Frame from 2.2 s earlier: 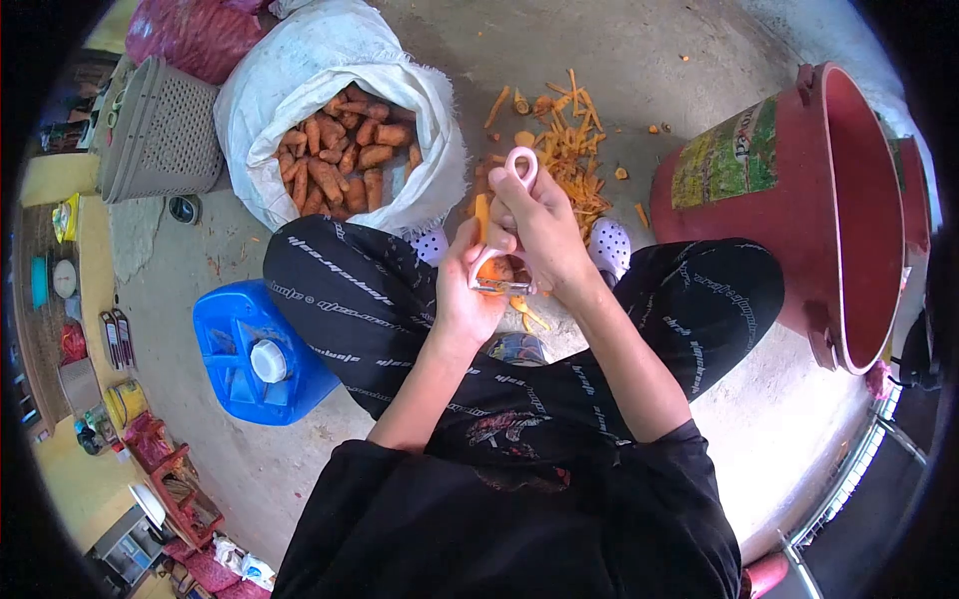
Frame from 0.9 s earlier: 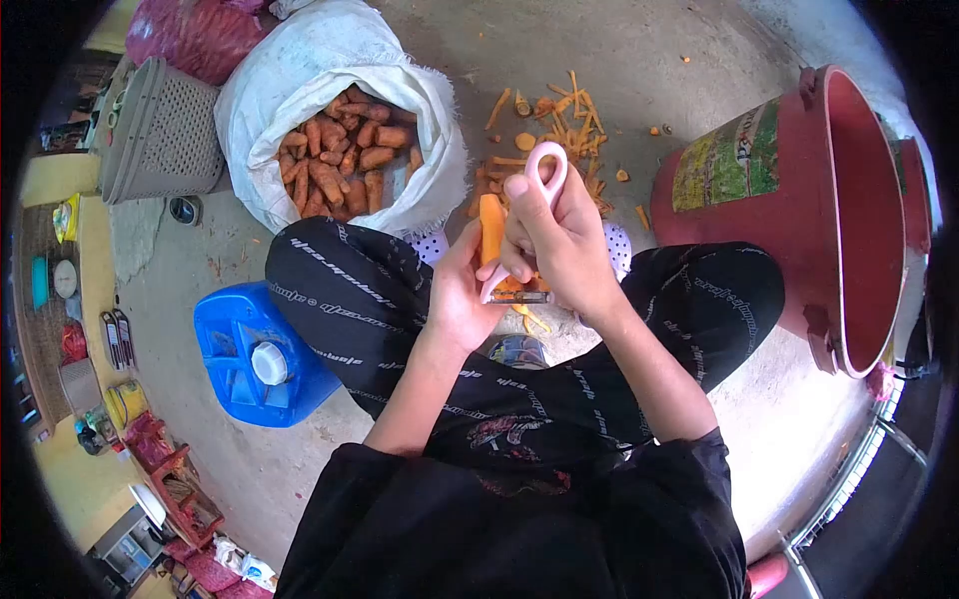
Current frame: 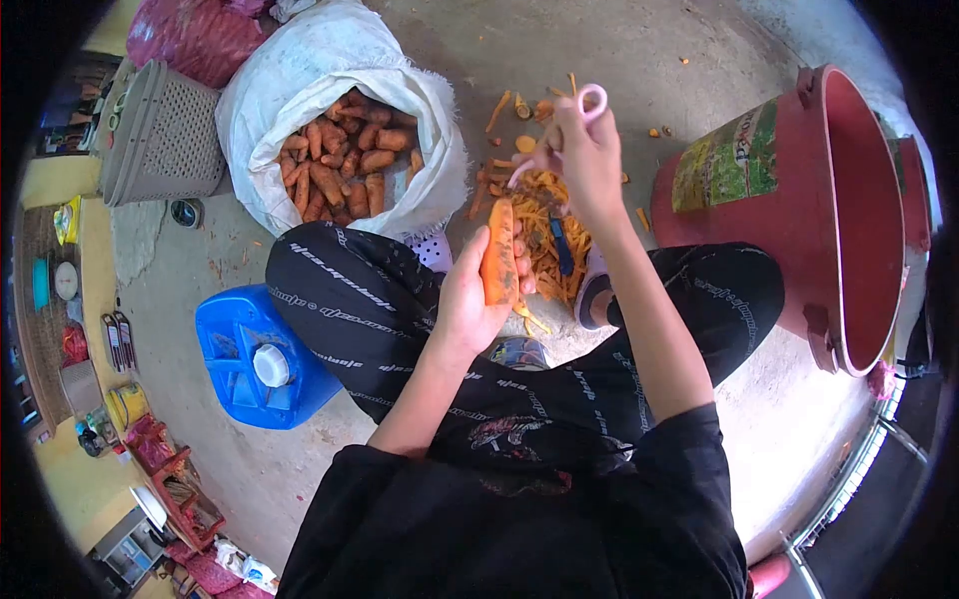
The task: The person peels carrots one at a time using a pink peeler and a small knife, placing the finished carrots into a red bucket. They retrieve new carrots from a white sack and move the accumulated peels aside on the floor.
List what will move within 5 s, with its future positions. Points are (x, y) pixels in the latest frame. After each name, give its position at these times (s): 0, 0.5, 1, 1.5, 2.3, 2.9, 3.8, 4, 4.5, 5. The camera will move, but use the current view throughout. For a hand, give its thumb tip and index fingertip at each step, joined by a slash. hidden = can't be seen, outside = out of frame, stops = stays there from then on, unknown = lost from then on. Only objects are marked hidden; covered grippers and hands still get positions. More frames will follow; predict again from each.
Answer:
pink peeler: (557, 141) (542, 235) (537, 231) (523, 162) (532, 231) (529, 231) (547, 212) (537, 240) (551, 140) (532, 231)
tapered carrot: (501, 253) (490, 242) (493, 242) (507, 270) (489, 246) (497, 252) (499, 254) (506, 251) (517, 273) (501, 250)
left hand: (481, 232)/(511, 229) (468, 224)/(502, 218) (474, 227)/(505, 224) (485, 248)/(515, 247) (478, 230)/(503, 223) (481, 239)/(507, 224) (480, 233)/(506, 229) (483, 243)/(507, 238) (501, 250)/(533, 246) (482, 240)/(507, 237)
right hand: (562, 102)/(565, 116) (558, 174)/(560, 192) (540, 172)/(548, 188) (523, 118)/(528, 134) (538, 174)/(543, 191) (529, 174)/(536, 191) (551, 156)/(556, 174) (542, 190)/(544, 200) (548, 96)/(555, 110) (530, 186)/(538, 193)

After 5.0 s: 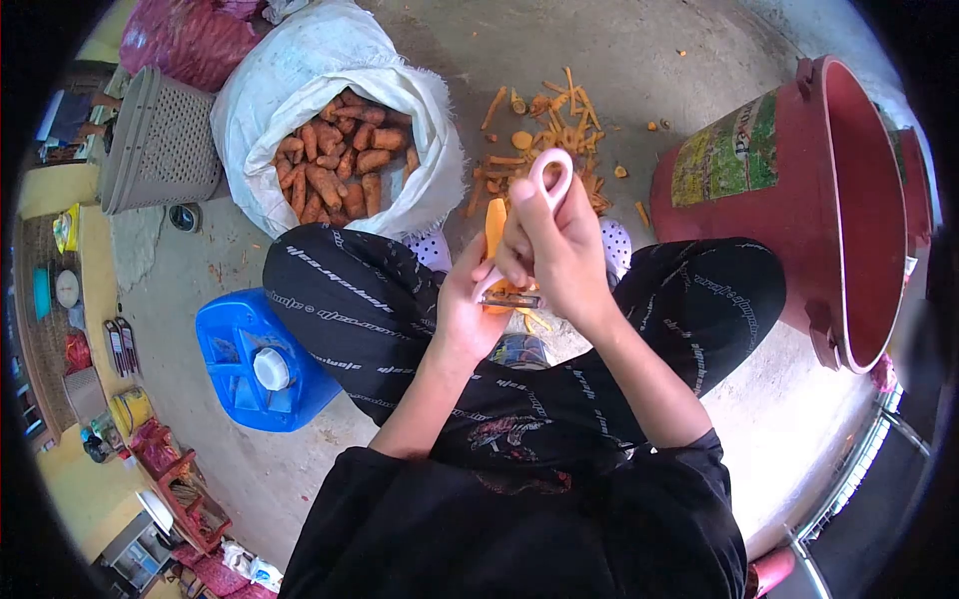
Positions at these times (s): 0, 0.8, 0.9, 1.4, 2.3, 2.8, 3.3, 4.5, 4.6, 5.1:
pink peeler: (524, 232) (553, 153) (542, 218) (538, 156) (542, 204) (576, 134) (526, 230) (541, 243) (544, 238) (578, 302)
tapered carrot: (496, 250) (498, 263) (495, 258) (503, 275) (511, 291) (501, 265) (497, 254) (495, 236) (495, 234) (556, 229)
left hand: (476, 241)/(501, 237) (478, 233)/(504, 236) (475, 229)/(501, 234) (480, 247)/(509, 242) (493, 257)/(518, 249) (480, 234)/(519, 237) (468, 226)/(512, 227) (472, 182)/(484, 208) (465, 174)/(477, 201) (359, 126)/(373, 112)
right hand: (522, 187)/(530, 193) (564, 108)/(563, 123) (549, 157)/(554, 172) (544, 113)/(545, 127) (551, 154)/(555, 167) (566, 123)/(573, 129) (532, 174)/(536, 188) (487, 278)/(534, 236) (492, 269)/(534, 234) (601, 235)/(569, 243)

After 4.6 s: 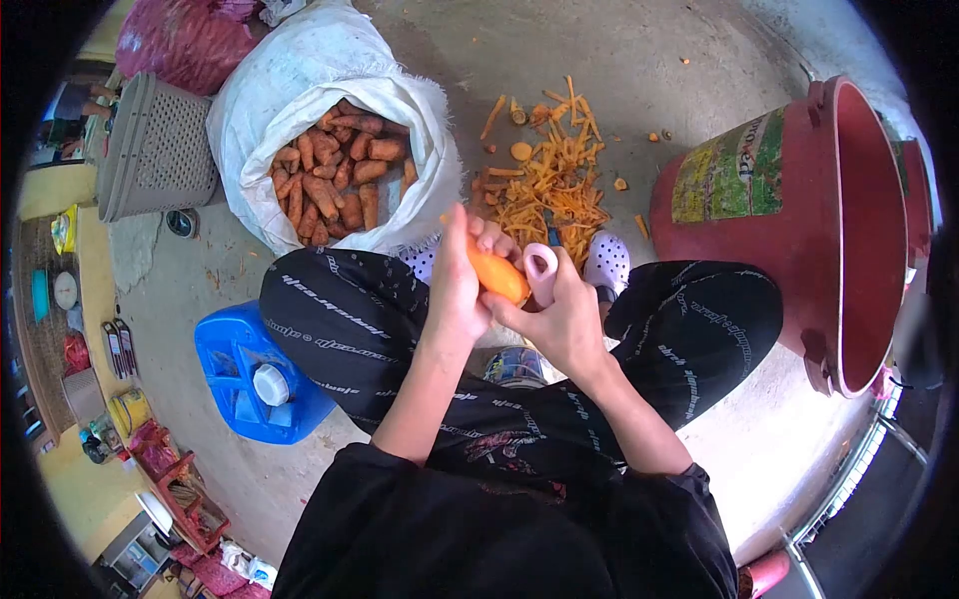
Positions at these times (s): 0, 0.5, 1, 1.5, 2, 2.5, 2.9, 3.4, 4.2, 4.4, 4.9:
pink peeler: (541, 273) (569, 340) (911, 281) (847, 131) (527, 211) stops
tapered carrot: (491, 268) (554, 265) (887, 211) hidden hidden hidden hidden hidden hidden hidden hidden
thick knobbly carrot: (369, 207) (369, 207) (369, 207) (369, 207) (378, 201) (398, 132) (508, 146) (525, 217) (520, 222) stops
small blue-handled knife: (554, 237) (554, 237) (554, 237) (554, 237) (554, 237) (561, 229) (567, 222) (581, 210) (569, 220) (566, 220) (551, 226)
left hand: (462, 206)/(474, 233) (352, 156)/(367, 138) (266, 185)/(275, 186) (364, 210)/(355, 192) (383, 200)/(366, 188) (413, 147)/(392, 116) (506, 176)/(514, 114) (548, 234)/(528, 195) (538, 233)/(521, 203) (537, 232)/(519, 203) (534, 232)/(513, 205)
right hand: (488, 304)/(532, 266) (599, 275)/(567, 278) (895, 216)/(895, 218) (789, 96)/(795, 86) (532, 203)/(536, 209) (549, 247)/(565, 233) (551, 200)/(560, 200) (527, 239)/(581, 224) (506, 251)/(573, 228) (504, 248)/(569, 227) (502, 241)/(561, 238)

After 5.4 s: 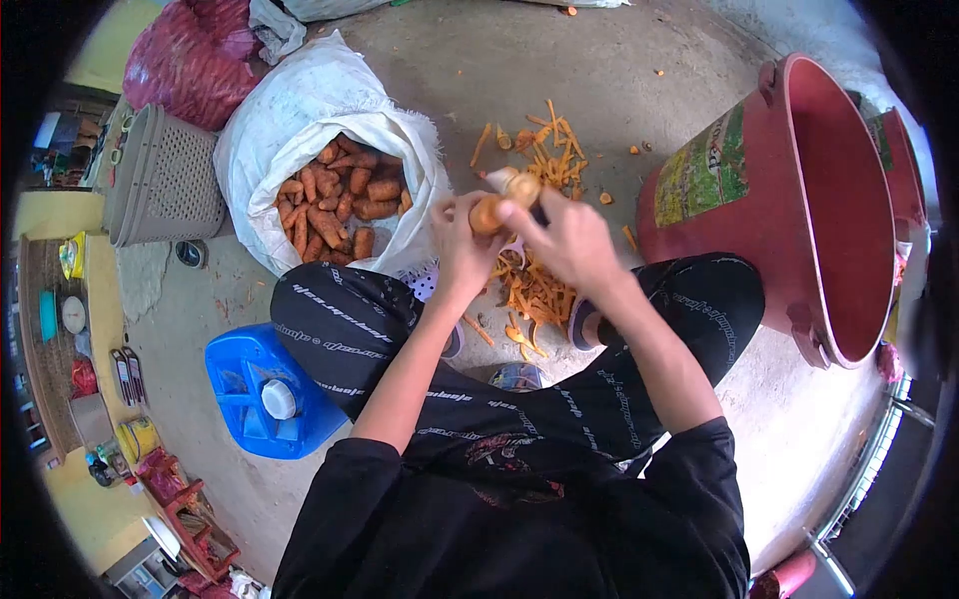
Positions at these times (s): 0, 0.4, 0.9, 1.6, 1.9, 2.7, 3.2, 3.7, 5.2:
thick knobbly carrot: (485, 217) (481, 209) (506, 214) (498, 233) (493, 234) (489, 238) (488, 238) (498, 235) (488, 233)
small blue-handled knife: (527, 205) (577, 192) (552, 202) (573, 187) (559, 189) (540, 198) (539, 198) (544, 190) (545, 209)
left hand: (501, 224)/(484, 198) (510, 217)/(480, 195) (516, 235)/(493, 188) (479, 205)/(517, 214) (474, 202)/(511, 206) (473, 204)/(503, 205) (472, 202)/(501, 206) (478, 200)/(514, 208) (483, 203)/(502, 206)
right hand: (501, 213)/(548, 224) (558, 219)/(585, 181) (517, 215)/(528, 198) (578, 154)/(558, 152) (525, 191)/(556, 200) (495, 251)/(554, 205) (495, 245)/(551, 202) (497, 233)/(555, 196) (509, 201)/(518, 188)

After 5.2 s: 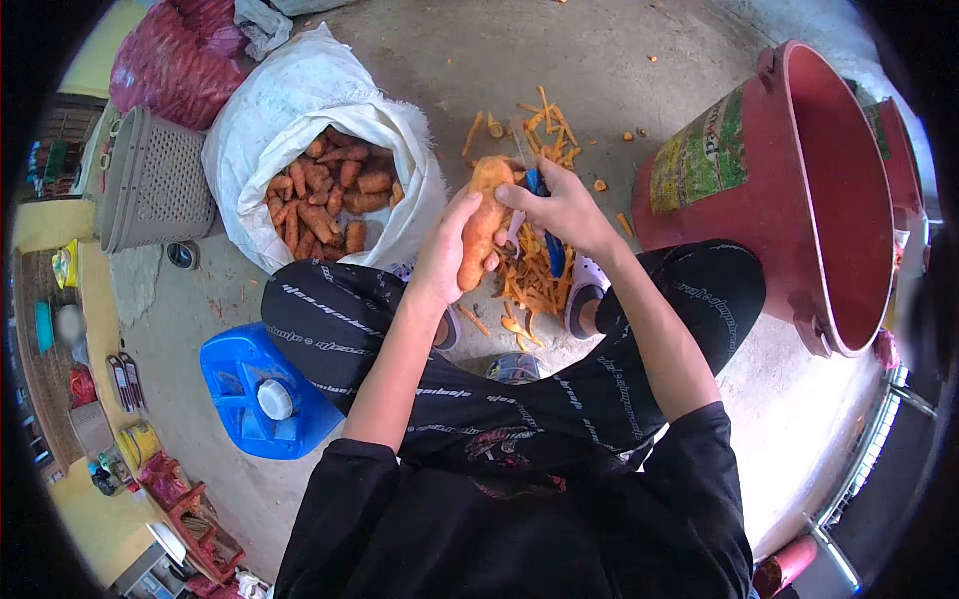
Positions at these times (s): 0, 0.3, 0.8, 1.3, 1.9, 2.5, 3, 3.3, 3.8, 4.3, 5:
thick knobbly carrot: (482, 223) (481, 226) (482, 222) (489, 222) (489, 198) (496, 219) (490, 220) (491, 220) (487, 226) (483, 225) (469, 208)
small blue-handled knife: (541, 198) (544, 199) (542, 201) (549, 219) (555, 214) (553, 234) (540, 178) (542, 177) (534, 183) (513, 203) (560, 197)
left hand: (476, 193)/(496, 195) (471, 193)/(495, 196) (469, 190)/(498, 193) (482, 203)/(490, 171) (447, 186)/(482, 168) (468, 191)/(511, 209) (465, 186)/(511, 209) (468, 187)/(509, 209) (466, 190)/(505, 216) (461, 192)/(495, 210) (442, 184)/(484, 184)
right hand: (503, 190)/(512, 176) (504, 194)/(513, 178) (508, 183)/(511, 184) (512, 177)/(513, 190) (537, 159)/(522, 176) (524, 168)/(514, 187) (488, 217)/(549, 181) (486, 219)/(550, 183) (485, 221)/(545, 193) (481, 217)/(530, 215) (534, 203)/(562, 172)

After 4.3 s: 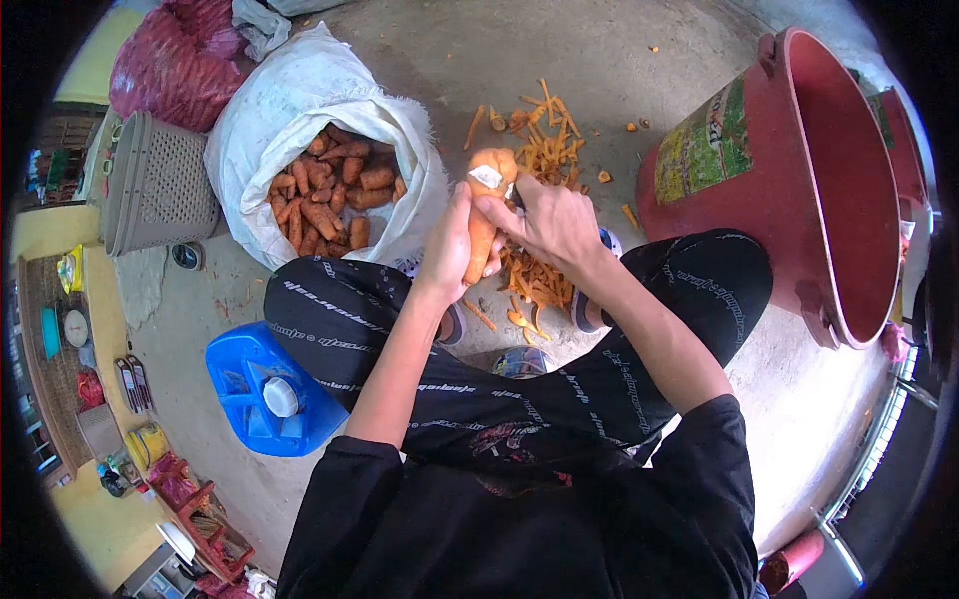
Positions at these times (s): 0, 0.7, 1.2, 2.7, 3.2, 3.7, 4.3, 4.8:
thick knobbly carrot: (484, 217) (469, 200) (479, 202) (492, 221) (489, 217) (489, 219) (489, 218) (475, 205)
small blue-handled knife: (514, 195) (562, 188) (572, 205) (536, 175) (532, 172) (523, 188) (513, 203) (511, 200)
left hand: (461, 184)/(496, 202) (441, 177)/(484, 176) (459, 179)/(498, 186) (476, 191)/(510, 202) (469, 185)/(508, 194) (468, 190)/(504, 203) (468, 195)/(500, 209) (453, 184)/(491, 191)
right hand: (481, 209)/(531, 206) (535, 194)/(564, 163) (552, 213)/(587, 221) (493, 219)/(550, 184) (486, 218)/(546, 178) (483, 222)/(538, 197) (482, 219)/(532, 213) (490, 200)/(500, 214)

